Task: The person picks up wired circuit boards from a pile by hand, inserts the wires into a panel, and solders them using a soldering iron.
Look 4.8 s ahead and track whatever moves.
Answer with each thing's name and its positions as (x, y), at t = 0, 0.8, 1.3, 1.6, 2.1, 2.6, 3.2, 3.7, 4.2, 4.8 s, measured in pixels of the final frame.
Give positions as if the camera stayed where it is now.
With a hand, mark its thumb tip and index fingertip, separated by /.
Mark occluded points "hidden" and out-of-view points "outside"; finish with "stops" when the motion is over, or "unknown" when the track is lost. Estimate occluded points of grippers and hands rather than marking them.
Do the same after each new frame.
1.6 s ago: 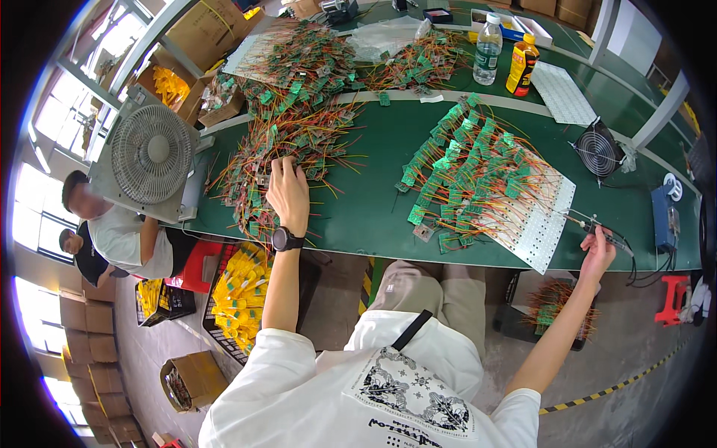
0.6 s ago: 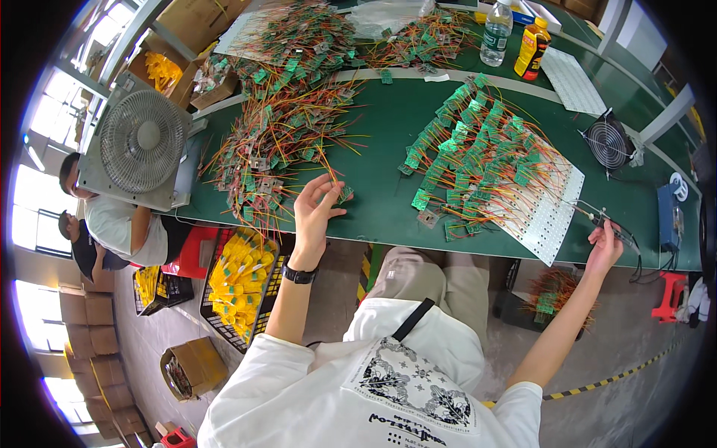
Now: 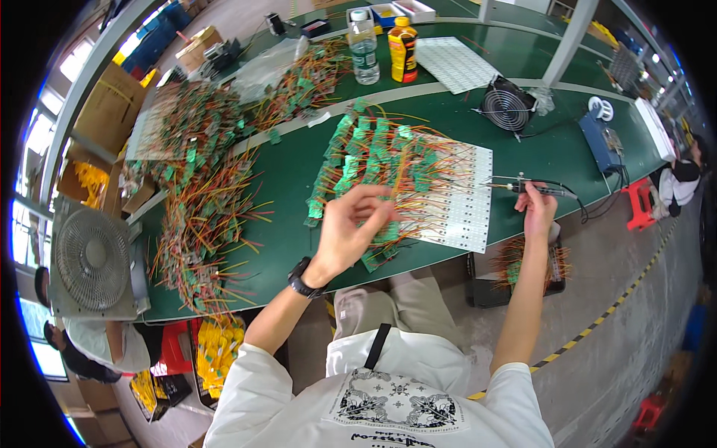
left hand: (386, 207)/(389, 193) (477, 190)/(473, 195) (465, 195)/(460, 194) (459, 199)/(452, 199) (457, 198)/(452, 197) (456, 198)/(450, 197) (456, 198)/(450, 198) (468, 198)/(460, 194) (468, 206)/(460, 199) (469, 197)/(458, 195)

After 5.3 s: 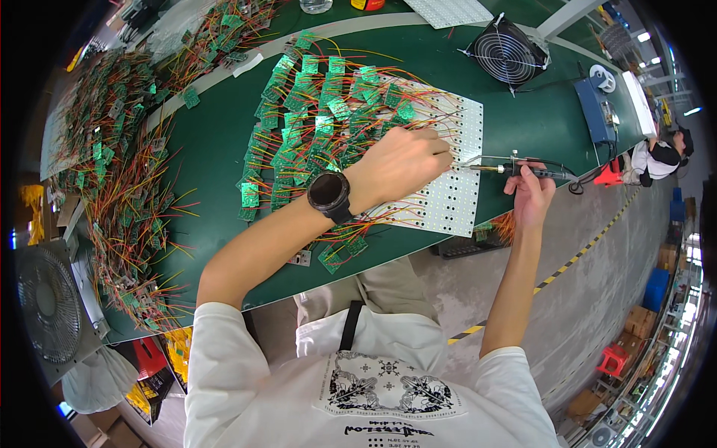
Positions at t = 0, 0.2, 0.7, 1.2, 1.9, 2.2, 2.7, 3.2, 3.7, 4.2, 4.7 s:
green wired circuit board: hidden hidden hidden hidden hidden hidden hidden hidden (179, 246) (194, 242) (214, 260)
left hand: (448, 170)/(437, 164) (443, 167)/(435, 163) (442, 166)/(435, 161) (443, 166)/(433, 162) (444, 165)/(433, 163) (438, 179)/(449, 159) (237, 237)/(233, 223) (165, 242)/(160, 242) (189, 247)/(183, 251) (195, 243)/(188, 252) (209, 258)/(211, 247)

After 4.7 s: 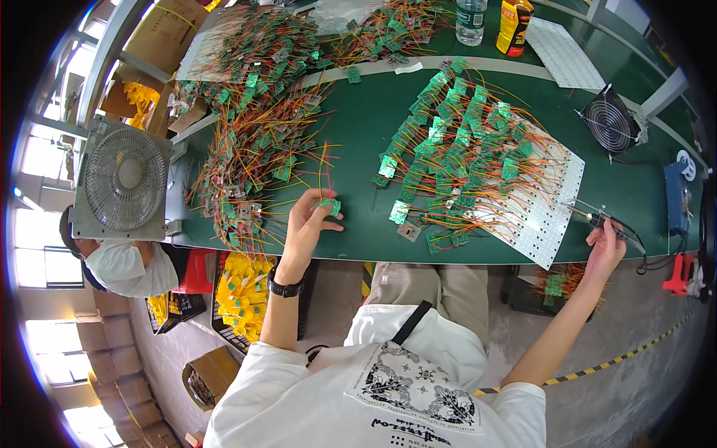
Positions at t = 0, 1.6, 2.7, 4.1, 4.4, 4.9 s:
soldering iron: (603, 222) (609, 233) (602, 238) stops
left hand: (328, 203)/(334, 196) (534, 209)/(532, 206) (535, 205)/(531, 201) (530, 230)/(532, 218) (528, 242)/(531, 227) (528, 223)/(535, 218)
right hand: (610, 220)/(605, 215) (610, 231)/(609, 224) stops

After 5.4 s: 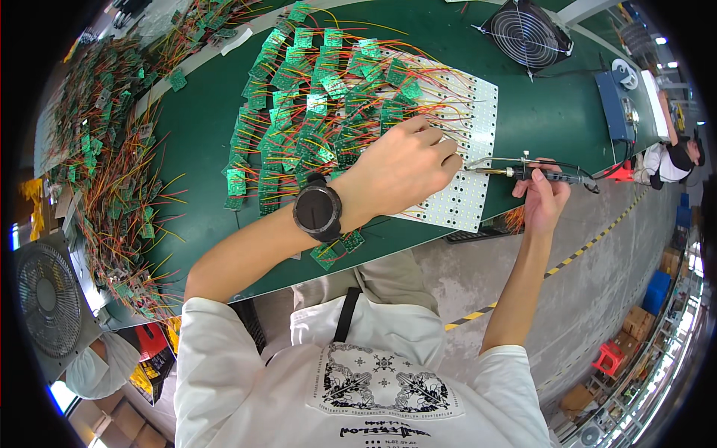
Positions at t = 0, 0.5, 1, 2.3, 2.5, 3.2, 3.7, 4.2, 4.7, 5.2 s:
green wired circuit board: hidden hidden hidden hidden hidden (204, 226) (220, 235) (176, 76) stops
green wired circuit board: hidden hidden hidden hidden hidden hidden (149, 249) (149, 249) (153, 234) (185, 259)
left hand: (435, 172)/(438, 162) (433, 173)/(439, 163) (434, 172)/(439, 164) (158, 197)/(153, 192) (156, 192)/(154, 187) (192, 227)/(177, 214) (207, 241)/(189, 220) (128, 175)/(125, 168) (165, 224)/(150, 223) (183, 243)/(183, 239)
right hand: (537, 171)/(536, 157) (535, 171)/(533, 158) (536, 171)/(534, 159) (535, 161)/(529, 152) (535, 158)/(528, 150) stops

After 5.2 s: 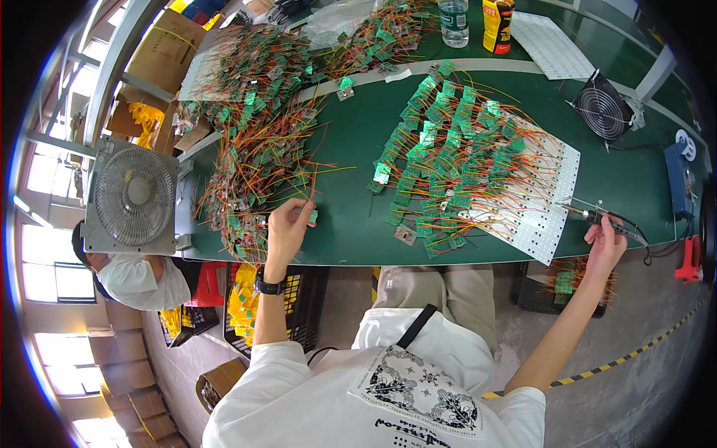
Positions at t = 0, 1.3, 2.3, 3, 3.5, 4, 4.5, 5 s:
green wired circuit board: (313, 216) hidden hidden hidden hidden hidden (462, 203) (460, 202)
left hand: (312, 208)/(311, 206) (537, 230)/(536, 231) (529, 218)/(523, 216) (529, 219)/(523, 216) (540, 233)/(531, 222) (536, 235)/(531, 220) (537, 230)/(538, 220) (531, 220)/(533, 213)

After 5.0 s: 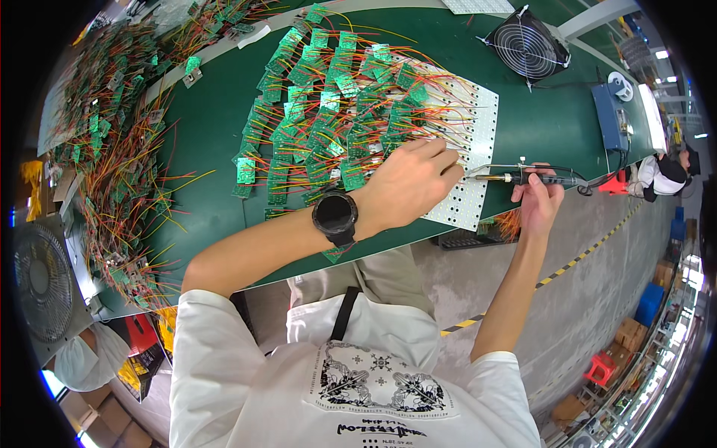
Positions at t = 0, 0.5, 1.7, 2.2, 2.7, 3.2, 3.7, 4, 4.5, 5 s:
soldering iron: (532, 178) (529, 180) (533, 178) (532, 166) stops
green wired circuit board: hidden hidden hidden hidden (152, 209) (172, 206) (194, 238) (207, 246) (230, 264) (225, 240)
left hand: (446, 183)/(449, 176) (445, 184)/(447, 176) (444, 182)/(446, 174) (384, 175)/(387, 155) (157, 193)/(154, 199) (169, 203)/(163, 193) (211, 231)/(202, 221) (207, 233)/(204, 228) (221, 250)/(224, 259) (214, 238)/(230, 231)
right hand: (533, 175)/(531, 164) (531, 177)/(528, 166) (536, 174)/(533, 163) (540, 164)/(534, 157) stops

